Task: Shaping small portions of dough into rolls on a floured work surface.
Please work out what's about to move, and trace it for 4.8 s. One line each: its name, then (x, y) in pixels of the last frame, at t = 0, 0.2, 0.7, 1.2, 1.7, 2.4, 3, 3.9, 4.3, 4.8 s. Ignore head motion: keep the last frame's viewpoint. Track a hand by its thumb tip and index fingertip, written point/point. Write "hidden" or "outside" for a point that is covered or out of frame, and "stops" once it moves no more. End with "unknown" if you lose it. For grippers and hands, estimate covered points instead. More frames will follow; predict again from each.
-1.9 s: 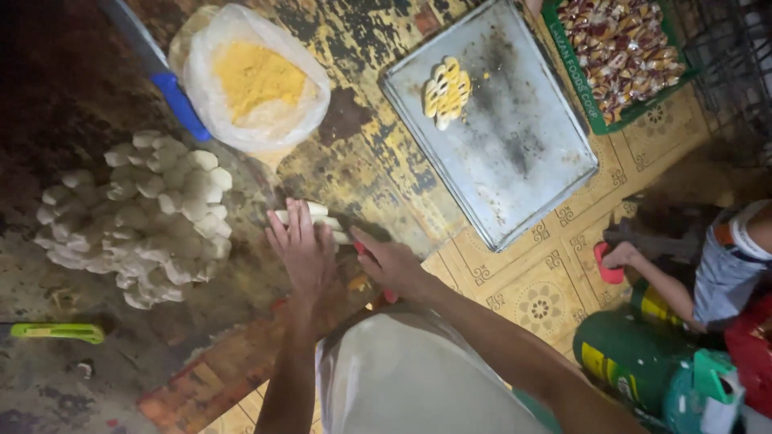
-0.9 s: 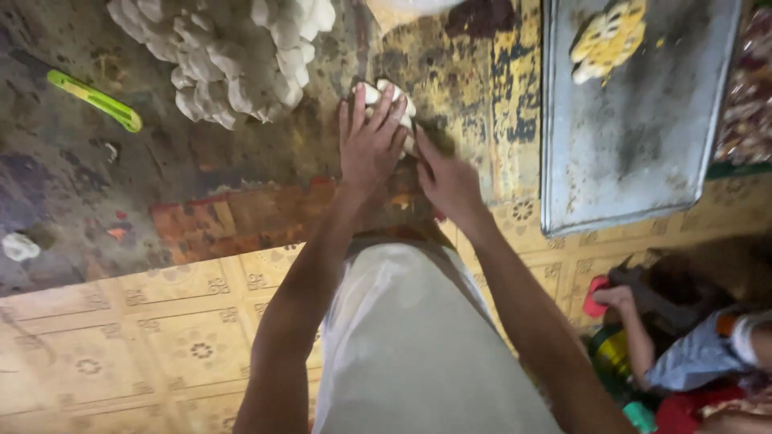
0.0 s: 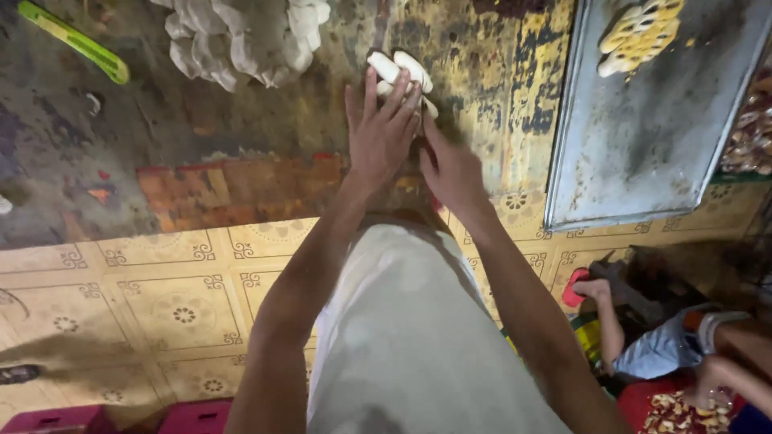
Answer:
red utility knife: (434, 197) (440, 205) hidden hidden hidden hidden (477, 104) (477, 123) stops
cluster of scored dough rolls: (404, 90) (404, 102) (404, 105) (403, 97) (404, 110) (403, 104) (403, 116) (403, 118) (459, 106) (537, 44)
left hand: (417, 116)/(418, 90) (414, 112)/(416, 85) (410, 117)/(411, 91) (398, 114)/(399, 89) (392, 108)/(392, 81) (382, 110)/(383, 85) (383, 103)/(385, 60) (393, 114)/(408, 82) (452, 93)/(450, 104) (530, 11)/(548, 19)
right hand: (423, 158)/(424, 121) (426, 160)/(423, 128) (421, 175)/(416, 137) (403, 149)/(401, 108) (402, 146)/(396, 106) (394, 159)/(391, 124) (460, 122)/(480, 96) (381, 153)/(411, 91) (450, 156)/(473, 94) (609, 139)/(626, 106)

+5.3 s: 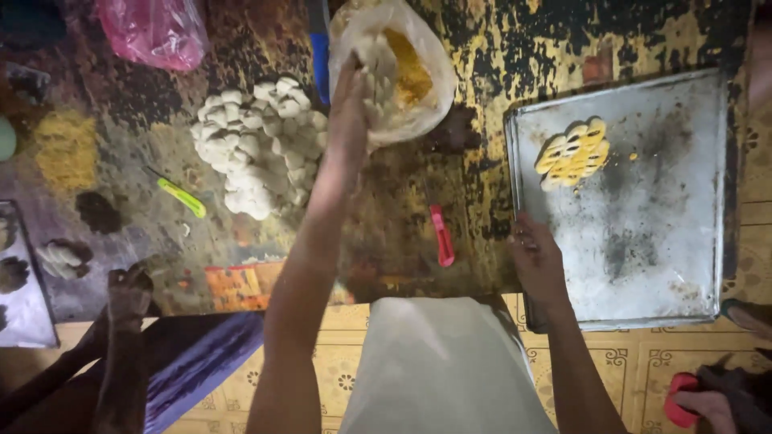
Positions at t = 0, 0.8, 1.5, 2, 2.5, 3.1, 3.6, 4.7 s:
cluster of scored dough rolls: (376, 75) (397, 52) (555, 143) (677, 145) (652, 149) stops
plastic bag of red filling: (152, 30) (152, 30) (152, 30) (152, 30) (152, 30) (152, 29) (152, 34) (155, 50)
left hand: (366, 74)/(367, 45) (393, 75)/(399, 38) (544, 127)/(553, 108) (660, 161)/(665, 126) (313, 156)/(312, 144) outside (96, 47)/(94, 53) (103, 81)/(115, 67)
right hand: (512, 239)/(517, 217) (487, 215)/(488, 195) (571, 177)/(579, 159) (640, 193)/(654, 178) (396, 234)/(394, 222) (337, 240)/(336, 208) (337, 238)/(326, 207) (341, 240)/(340, 212)

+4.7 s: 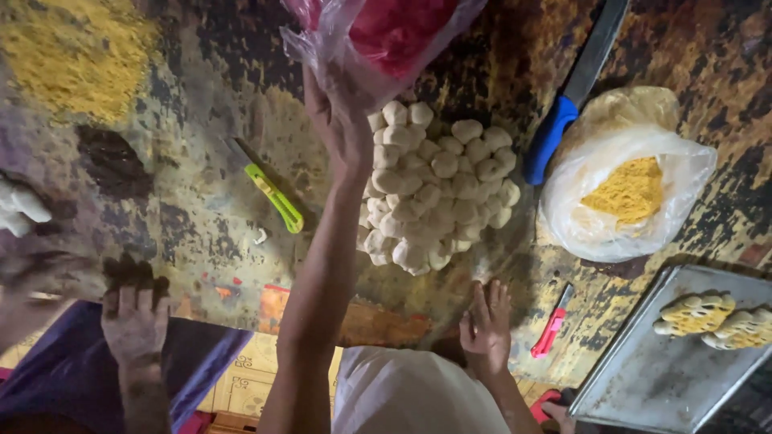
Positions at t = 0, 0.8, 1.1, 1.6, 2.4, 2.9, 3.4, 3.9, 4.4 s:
red utility knife: (552, 323) (552, 323) (552, 323) (552, 323) (552, 323) (560, 315) (578, 326) (596, 337) (596, 337)
plastic bag of red filling: (392, 34) (383, 18) (383, 18) (383, 18) (383, 18) (383, 18) (383, 18) hidden hidden
small dough piece: hidden hidden hidden hidden hidden hidden (459, 310) (496, 380) (503, 331)
left hand: (331, 73)/(337, 42) (437, 266)/(443, 247) (480, 337)/(488, 314) (483, 364)/(481, 330) (490, 359)/(485, 324) (413, 197)/(403, 185) (434, 309)/(431, 318) (502, 388)/(500, 373) (505, 344)/(501, 322)
right hand: (466, 314)/(478, 288) (471, 322)/(483, 295) (496, 332)/(507, 307) (525, 429)/(528, 414) (556, 411)/(576, 397) (553, 341)/(582, 332) (619, 323)/(625, 317) (643, 307)/(636, 294) (567, 298)/(575, 287)

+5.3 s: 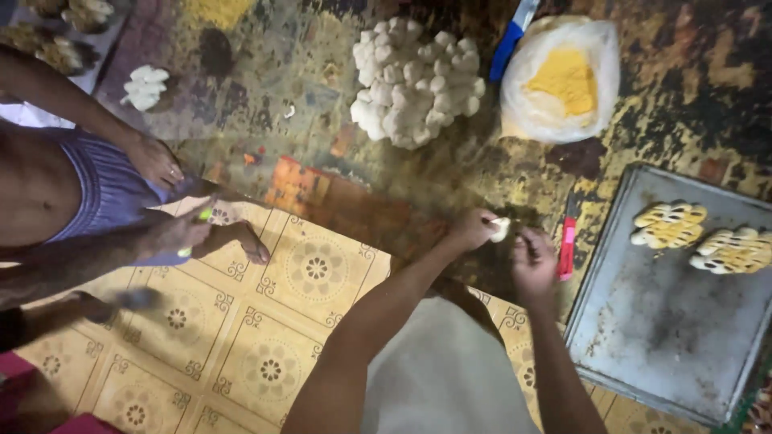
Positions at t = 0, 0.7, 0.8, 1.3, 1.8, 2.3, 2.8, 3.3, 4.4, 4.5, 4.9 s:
small dough piece: (498, 228) (491, 217) (488, 221) (493, 227) (494, 223) (481, 237) (481, 227) (490, 176) (490, 183) stops
left hand: (502, 226)/(499, 218) (492, 221)/(493, 208) (491, 228)/(494, 206) (485, 228)/(492, 219) (486, 228)/(489, 218) (488, 232)/(490, 224) (483, 235)/(486, 221) (406, 108)/(405, 84) (481, 229)/(482, 225) (480, 230)/(483, 225) (484, 226)/(485, 220)
right hand: (516, 240)/(518, 235) (497, 220)/(498, 211) (495, 224)/(497, 219) (490, 229)/(498, 225) (494, 229)/(498, 223) (494, 242)/(498, 234) (490, 234)/(490, 224) (495, 177)/(500, 178) (499, 232)/(502, 234) (485, 242)/(489, 230) (491, 227)/(492, 217)

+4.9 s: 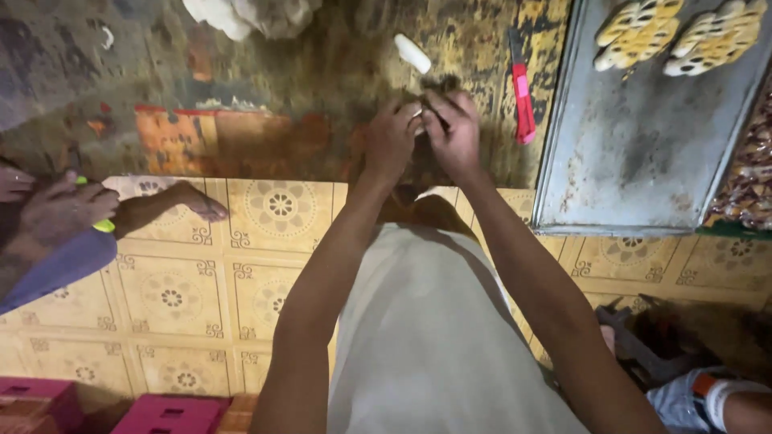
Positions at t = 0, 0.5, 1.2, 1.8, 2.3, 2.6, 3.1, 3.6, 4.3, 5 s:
small dough piece: (417, 116) (414, 124) (417, 145) (411, 137) (430, 59) (437, 70) stops
small dough piece: hidden hidden hidden hidden hidden hidden (359, 100) (399, 128) (419, 125) (416, 134)
left hand: (419, 117)/(420, 108) (411, 131)/(409, 105) (415, 141)/(418, 129) (409, 149)/(414, 131) (381, 141)/(385, 116) outside (358, 94)/(352, 70) (402, 121)/(399, 118) (412, 123)/(414, 115) (410, 136)/(414, 113)
right hand: (428, 116)/(425, 102) (416, 134)/(424, 128) (418, 141)/(422, 129) (416, 147)/(415, 130) (433, 56)/(437, 53) (456, 71)/(459, 60) outside (462, 23)/(466, 28) (436, 129)/(429, 119) (419, 135)/(417, 122)

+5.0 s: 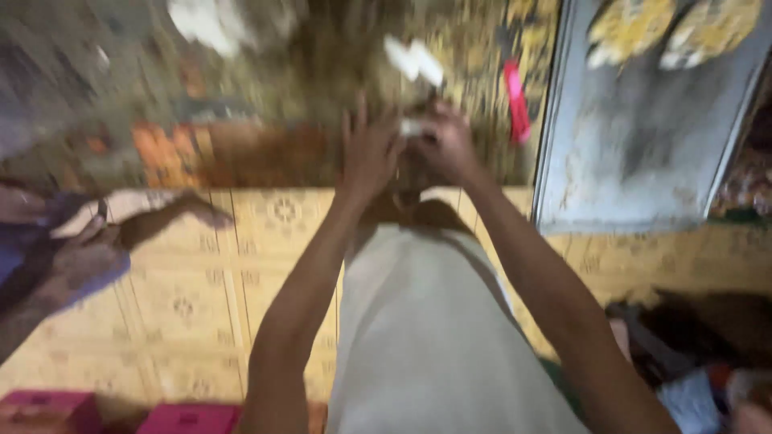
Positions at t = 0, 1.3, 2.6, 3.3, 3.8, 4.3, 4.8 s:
small dough piece: (410, 127) (411, 94) (409, 83) stops
left hand: (402, 130)/(405, 106) (384, 152)/(380, 123) (411, 130)/(409, 122) (408, 132)/(409, 119) (407, 132)/(407, 115) (405, 145)/(409, 135) (410, 151)/(411, 133)
right hand: (412, 128)/(409, 116) (415, 104)/(420, 98) (465, 60)/(473, 78) (423, 126)/(419, 114) (416, 134)/(416, 119) (423, 145)/(425, 136) (421, 152)/(420, 136)

